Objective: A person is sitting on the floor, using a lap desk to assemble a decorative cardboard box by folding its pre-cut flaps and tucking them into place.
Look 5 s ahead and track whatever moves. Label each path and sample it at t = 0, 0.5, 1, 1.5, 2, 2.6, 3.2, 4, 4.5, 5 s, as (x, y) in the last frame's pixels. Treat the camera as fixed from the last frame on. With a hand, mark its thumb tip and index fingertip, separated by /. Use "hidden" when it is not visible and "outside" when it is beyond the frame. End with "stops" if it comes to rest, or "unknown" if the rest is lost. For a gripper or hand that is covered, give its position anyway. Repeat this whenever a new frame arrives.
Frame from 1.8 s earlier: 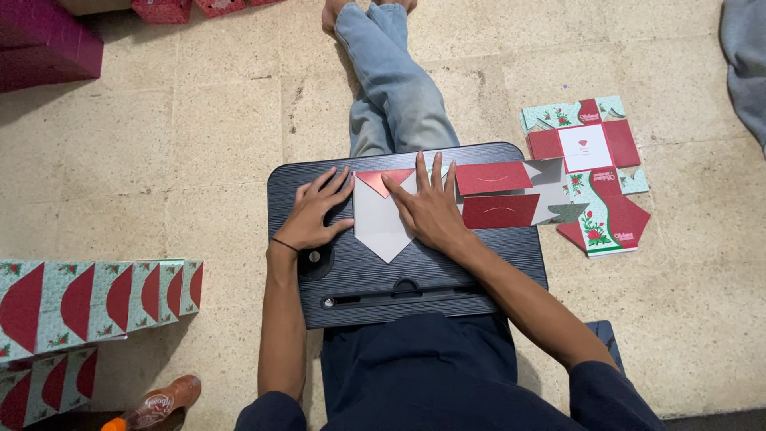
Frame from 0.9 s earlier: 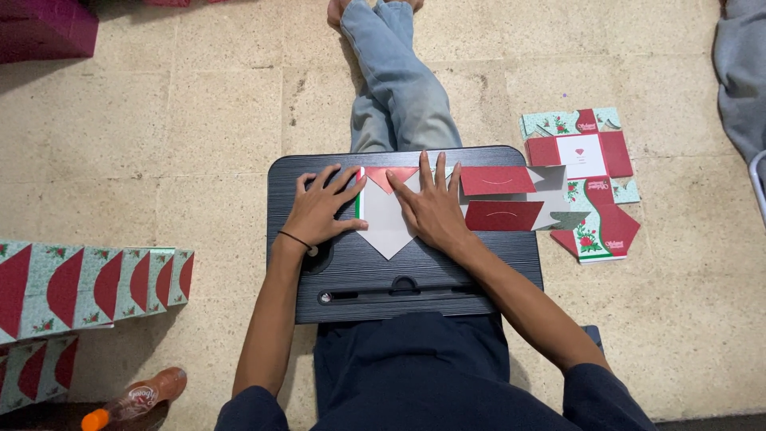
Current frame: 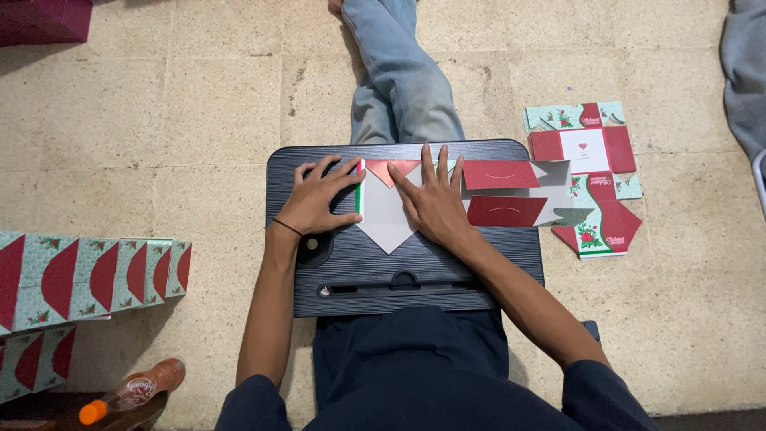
left hand: (363, 221)/(364, 179) (360, 216)/(365, 181) (359, 190)/(359, 182) (365, 168)/(367, 165) (368, 169)/(368, 163) (389, 250)/(385, 213) (384, 201)/(370, 206) (385, 203)/(343, 143) (384, 202)/(342, 144) (369, 182)/(338, 161)
right hand: (400, 191)/(387, 166) (400, 192)/(387, 166) (400, 192)/(387, 166) (401, 191)/(388, 166) (401, 191)/(388, 167) (407, 185)/(397, 155) (400, 188)/(392, 162) (391, 214)/(391, 159) (411, 222)/(391, 159) (412, 222)/(391, 156)

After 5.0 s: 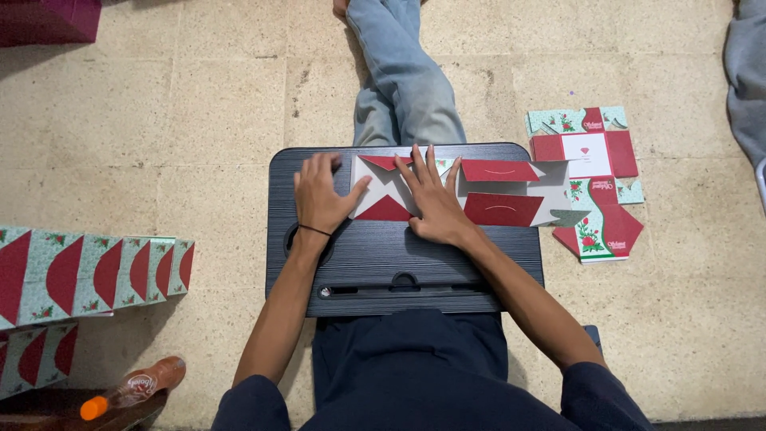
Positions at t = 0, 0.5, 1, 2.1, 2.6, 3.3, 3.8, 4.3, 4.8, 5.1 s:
red and mint floral cardboard box blank: (462, 189) (432, 182) (362, 170) (334, 160) (337, 158) (335, 150) (339, 147) (351, 145) (318, 186) (323, 181)
left hand: (372, 183)/(341, 163) (326, 169)/(316, 180) (235, 158)/(233, 160) (352, 168)/(341, 179) (349, 167)/(345, 174) (336, 163)/(337, 163) (342, 164)/(327, 150) (417, 243)/(405, 227) (403, 204)/(394, 218) (400, 196)/(390, 224)
right hand: (414, 223)/(394, 158) (383, 235)/(355, 209) (391, 243)/(368, 237) (440, 184)/(449, 151) (436, 169)/(436, 159) (432, 165)/(455, 151) (430, 166)/(446, 160) (424, 181)/(426, 176) (395, 203)/(406, 229) (393, 205)/(406, 231)

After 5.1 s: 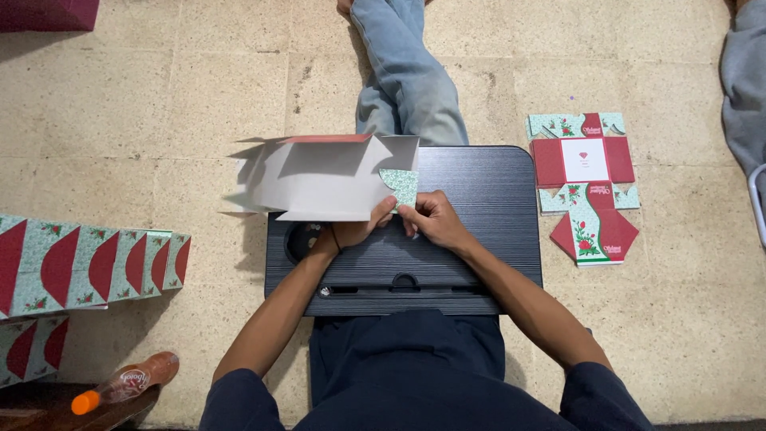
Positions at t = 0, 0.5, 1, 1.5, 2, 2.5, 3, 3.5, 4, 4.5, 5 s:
red and mint floral cardboard box blank: (326, 177) (330, 176) (342, 173) (352, 176) (358, 171) (370, 178) (384, 166) (417, 186) (424, 199) (439, 172) (444, 183)
left hand: (402, 195)/(390, 223) (402, 216)/(377, 226) (390, 200)/(395, 203) (388, 197)/(385, 218) (387, 193)/(386, 212) (393, 190)/(394, 206) (390, 211)/(384, 215) (383, 183)/(390, 208) (393, 186)/(401, 194) (380, 202)/(383, 207) (383, 192)/(385, 220)
right hand: (395, 204)/(407, 230) (406, 194)/(407, 216) (393, 215)/(403, 228) (394, 205)/(400, 231) (393, 203)/(399, 230) (398, 207)/(387, 216) (405, 198)/(405, 224) (391, 211)/(389, 220) (398, 208)/(401, 233) (411, 201)/(414, 227) (401, 213)/(398, 226)

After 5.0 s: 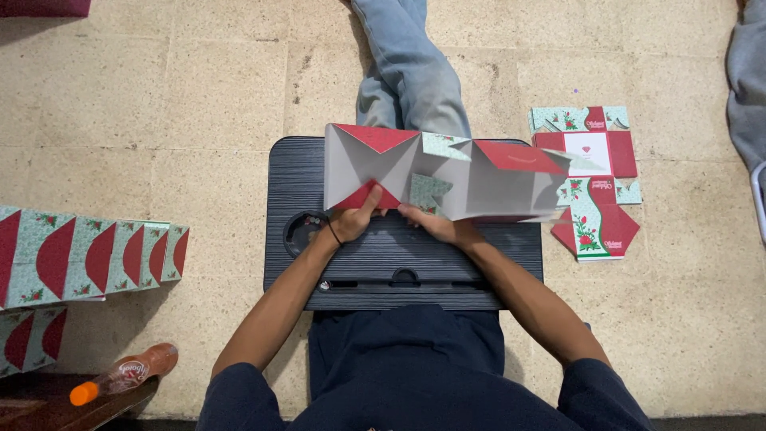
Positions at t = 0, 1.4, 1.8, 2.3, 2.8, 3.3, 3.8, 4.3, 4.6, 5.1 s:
red and mint floral cardboard box blank: (445, 177) (480, 185) (473, 170) (473, 181) (471, 185) (470, 180) (470, 179) (434, 158) (381, 110) (363, 148)
left hand: (383, 185)/(385, 214) (380, 181)/(382, 208) (376, 177)/(372, 209) (386, 178)/(386, 196) (380, 176)/(381, 184) (377, 175)/(379, 181) (377, 173)/(381, 185) (381, 186)/(381, 180) (386, 190)/(368, 188) (386, 203)/(393, 219)
right hand: (401, 207)/(399, 220) (398, 199)/(404, 216) (411, 198)/(412, 214) (391, 211)/(400, 220) (420, 204)/(398, 206) (423, 193)/(400, 207) (384, 220)/(389, 219) (409, 221)/(414, 222) (418, 190)/(415, 200) (451, 189)/(453, 193)

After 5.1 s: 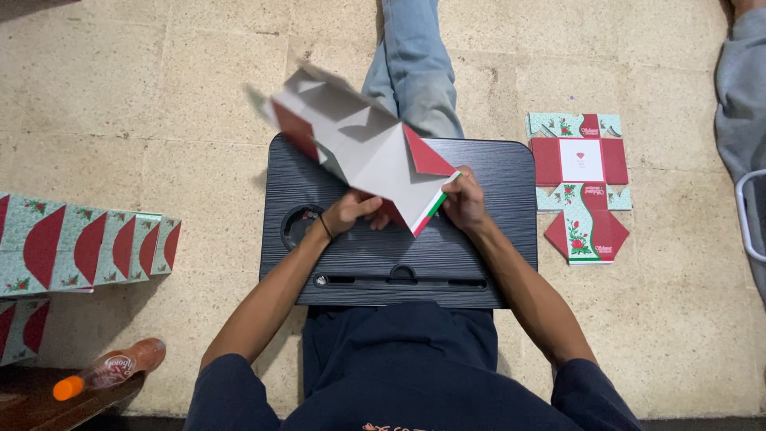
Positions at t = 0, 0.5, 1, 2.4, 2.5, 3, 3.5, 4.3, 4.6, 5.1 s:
red and mint floral cardboard box blank: (361, 146) (332, 165) (328, 175) (345, 164) (352, 166) (355, 172) (364, 188) (393, 160) (404, 171) (428, 170)
left hand: (383, 202)/(389, 219) (396, 182)/(387, 218) (401, 189)/(386, 218) (395, 190)/(386, 210) (394, 202)/(382, 204) (391, 193)/(386, 172) (395, 185)/(389, 180) (364, 175)/(375, 187) (386, 186)/(390, 191) (383, 189)/(382, 179)
right hand: (447, 191)/(449, 195) (415, 185)/(419, 203) (426, 174)/(417, 201) (405, 197)/(409, 211) (408, 191)/(409, 211) (394, 194)/(398, 207) (399, 191)/(402, 212) (410, 193)/(415, 219) (398, 202)/(398, 218) (413, 199)/(403, 210)

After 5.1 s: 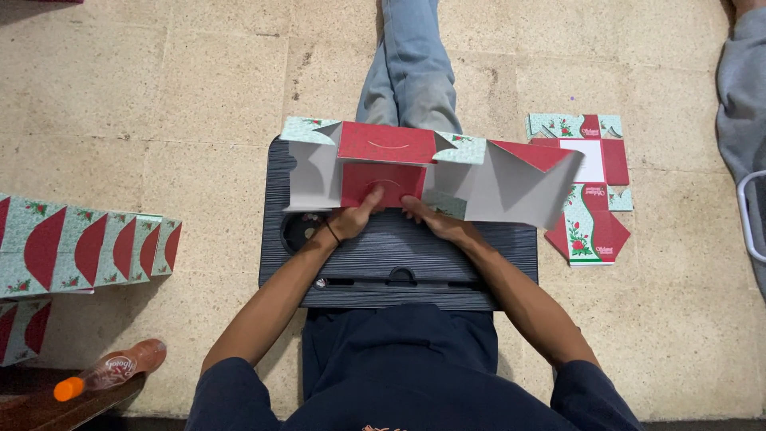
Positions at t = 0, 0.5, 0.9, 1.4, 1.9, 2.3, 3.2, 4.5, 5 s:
red and mint floral cardboard box blank: (429, 171) (452, 172) (448, 163) (462, 173) (466, 163) (459, 164) (418, 163) (416, 158) (407, 132)
left hand: (383, 190)/(382, 180) (385, 171)/(387, 177) (381, 195)/(385, 189) (385, 177)/(393, 188) (363, 168)/(377, 184) (371, 169)/(368, 182) (383, 178)/(376, 199) (384, 184)/(376, 199) (379, 177)/(378, 190)
right hand: (414, 200)/(404, 211) (405, 195)/(408, 216) (418, 190)/(416, 211) (408, 198)/(410, 215) (428, 184)/(424, 206) (436, 190)/(441, 202) (416, 183)/(422, 191) (451, 159)/(437, 172) (441, 163)/(433, 169)

